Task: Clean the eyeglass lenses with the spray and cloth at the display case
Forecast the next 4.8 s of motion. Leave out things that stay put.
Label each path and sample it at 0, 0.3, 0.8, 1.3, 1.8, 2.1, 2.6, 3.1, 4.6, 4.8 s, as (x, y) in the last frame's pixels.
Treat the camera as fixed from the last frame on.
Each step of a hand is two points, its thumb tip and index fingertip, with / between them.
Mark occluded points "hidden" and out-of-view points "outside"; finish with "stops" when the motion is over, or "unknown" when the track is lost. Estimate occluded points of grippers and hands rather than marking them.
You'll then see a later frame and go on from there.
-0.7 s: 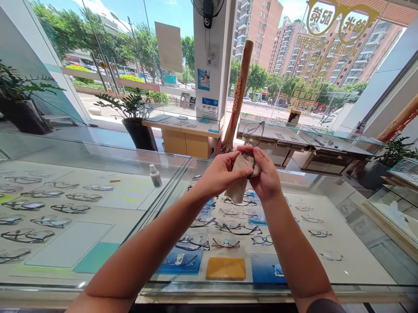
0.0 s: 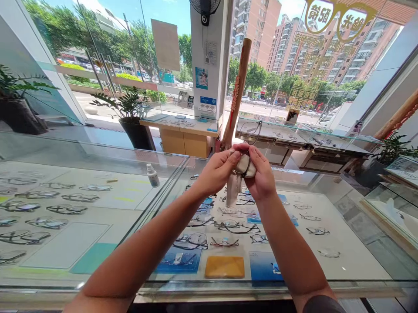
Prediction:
thin metal round eyeglasses: (247, 159) (248, 157) (246, 160) (257, 152) (255, 149) (253, 153) (253, 146) (249, 148) (254, 151) (262, 149)
beige cleaning cloth: (237, 177) (238, 177) (234, 179) (239, 156) (240, 171) (238, 173) (241, 177) (241, 173) (240, 168) (234, 163)
left hand: (245, 154)/(246, 165) (251, 171)/(252, 161) (243, 152)/(247, 162) (243, 154)/(255, 150) (249, 160)/(243, 150) (245, 152)/(241, 153) (250, 161)/(252, 161) (248, 155)/(248, 158) (239, 147)/(240, 163) (228, 139)/(233, 155)
right hand: (250, 147)/(241, 147) (253, 145)/(244, 147) (250, 147)/(242, 149) (265, 142)/(256, 141) (253, 147)/(246, 147) (252, 148)/(244, 149) (250, 149)/(240, 151) (249, 148)/(240, 148) (260, 145)/(256, 149) (272, 143)/(267, 146)

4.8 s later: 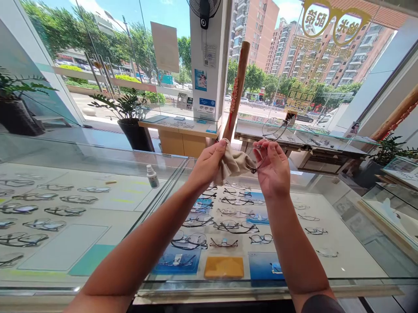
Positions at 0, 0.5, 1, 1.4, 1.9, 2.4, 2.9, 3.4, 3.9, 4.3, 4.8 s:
thin metal round eyeglasses: (260, 150) (252, 151) (270, 151) (266, 151) (254, 159) (253, 169) (235, 143) (240, 140) stops
beige cleaning cloth: (233, 163) (238, 150) (241, 187) (214, 169) (215, 155) (222, 163) (197, 149) (200, 154) (201, 155) (200, 152) (205, 148)
left hand: (227, 140)/(232, 155) (241, 155)/(247, 149) (249, 165)/(252, 175) (221, 139)/(218, 157) (228, 157)/(226, 143) (246, 175)/(245, 143) (227, 150)/(211, 122) (233, 150)/(211, 125) (232, 150)/(211, 125) (230, 147)/(208, 124) (228, 145)/(216, 123)
right hand: (269, 144)/(265, 147) (253, 148)/(251, 153) (276, 141)/(273, 145) (273, 142)/(268, 150) (270, 161)/(269, 165) (261, 167)/(257, 172) (296, 149)/(284, 151) (259, 158)/(273, 133) (252, 159)/(269, 138) (249, 155)/(266, 136) (250, 151)/(266, 135)

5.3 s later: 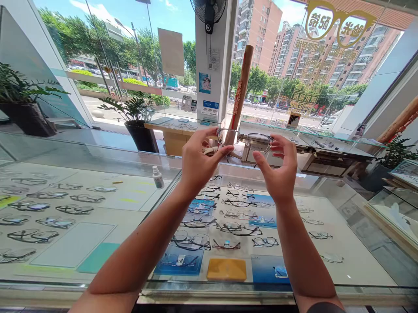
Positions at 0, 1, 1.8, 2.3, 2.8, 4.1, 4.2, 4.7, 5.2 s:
left hand: (234, 147)/(221, 129) (234, 147)/(219, 129) (233, 148)/(222, 131) (232, 148)/(220, 128) (232, 147)/(219, 126) (230, 146)/(214, 122) (229, 145)/(213, 122) (228, 145)/(213, 121) (235, 148)/(219, 127)
right hand: (256, 152)/(270, 137) (256, 153)/(269, 138) (257, 152)/(270, 139) (257, 153)/(270, 140) (257, 154)/(268, 140) (261, 152)/(268, 134) (262, 151)/(269, 134) (271, 151)/(271, 140) (276, 144)/(273, 141)

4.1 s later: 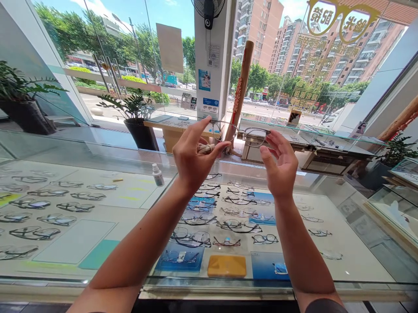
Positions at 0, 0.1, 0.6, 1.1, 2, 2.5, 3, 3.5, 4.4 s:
thin metal round eyeglasses: (237, 135) (237, 135) (239, 136) (244, 139) (244, 138) (245, 140) (248, 142) (249, 152) (250, 155)
beige cleaning cloth: (206, 149) (206, 149) (208, 150) (209, 151) (209, 151) (211, 153) (212, 154) (221, 159) (221, 159)
left hand: (230, 143)/(214, 119) (229, 143)/(213, 119) (228, 143)/(213, 118) (236, 146)/(219, 124) (233, 148)/(218, 123) (233, 148)/(220, 123) (235, 151)/(222, 126) (242, 162)/(242, 138) (246, 165)/(241, 137)
right hand: (262, 149)/(269, 131) (262, 149)/(270, 132) (272, 148)/(271, 137) (277, 142)/(273, 138) (277, 143)/(277, 140) (278, 145)/(274, 141) (279, 146)/(276, 142) (259, 158)/(256, 159) (259, 159)/(256, 161)

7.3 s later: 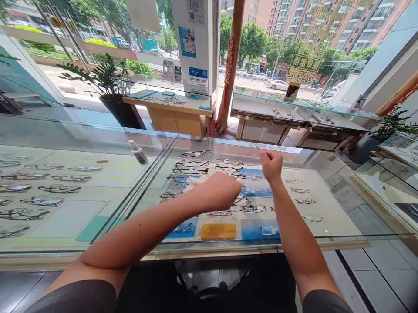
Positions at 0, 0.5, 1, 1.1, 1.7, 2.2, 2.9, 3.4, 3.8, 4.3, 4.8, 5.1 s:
thin metal round eyeglasses: (238, 203) (225, 214) stops
beige cleaning cloth: (198, 181) (203, 188) (203, 182) (202, 181) hidden hidden (106, 103) hidden (73, 113) hidden hidden hidden
black-framed eyeglasses: hidden hidden hidden hidden (209, 122) (215, 113) (214, 117) (212, 122) (212, 120) (214, 115) (216, 117) (201, 98)
left hand: (228, 200)/(228, 203) (228, 205)/(230, 204) (229, 195)/(231, 198) (226, 193)/(228, 196) (210, 128)/(205, 131) (210, 114)/(212, 119) (213, 121)/(212, 122) (207, 122)/(206, 126) (207, 123)/(205, 128) (210, 118)/(210, 123) (211, 117)/(209, 123) (193, 100)/(192, 106)
right hand: (261, 150)/(270, 162) (259, 151)/(269, 163) (259, 151)/(269, 163) (262, 149)/(271, 163) (241, 120)/(241, 133) (218, 126)/(220, 129) (217, 127)/(220, 131) (237, 120)/(240, 125) (265, 109)/(265, 114) (254, 118)/(252, 117) (224, 116)/(229, 121) (236, 120)/(239, 121)

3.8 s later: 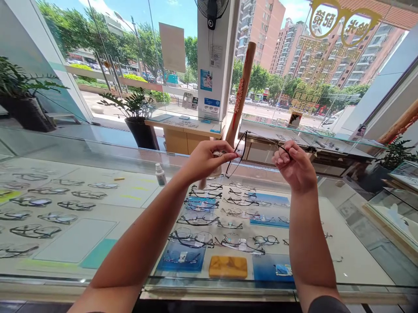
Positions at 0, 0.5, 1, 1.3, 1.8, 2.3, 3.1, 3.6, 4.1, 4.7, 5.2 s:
beige cleaning cloth: (209, 176) (219, 172) (222, 169) (219, 162) (219, 161) (231, 187) (122, 225) (137, 210) (115, 219) stops
black-framed eyeglasses: (242, 153) (243, 149) (243, 150) (232, 134) (227, 131) (245, 151) (273, 174) (271, 176) (273, 174) (259, 178) (247, 183)
small spray bottle: (160, 175) (160, 175) (160, 175) (160, 175) (160, 175) (160, 175) (160, 175) (160, 175) (174, 165) (207, 181) (211, 186)
left hand: (238, 156)/(235, 159) (242, 152)/(239, 155) (242, 151)/(238, 155) (228, 138)/(225, 141) (225, 134)/(221, 139) (246, 153)/(239, 157) (165, 179)/(152, 186) (171, 177)/(157, 170) (188, 164)/(180, 163) (200, 158)/(210, 187) (210, 167)/(213, 192)
right hand: (291, 148)/(288, 150) (280, 155)/(275, 151) (252, 151)/(254, 153) (259, 152)/(261, 152) (262, 148)/(268, 145) (234, 163)/(233, 158) (263, 176)/(257, 176) (263, 178)/(257, 179) (266, 176)/(259, 176) (253, 183)/(245, 184) (244, 188)/(235, 193)

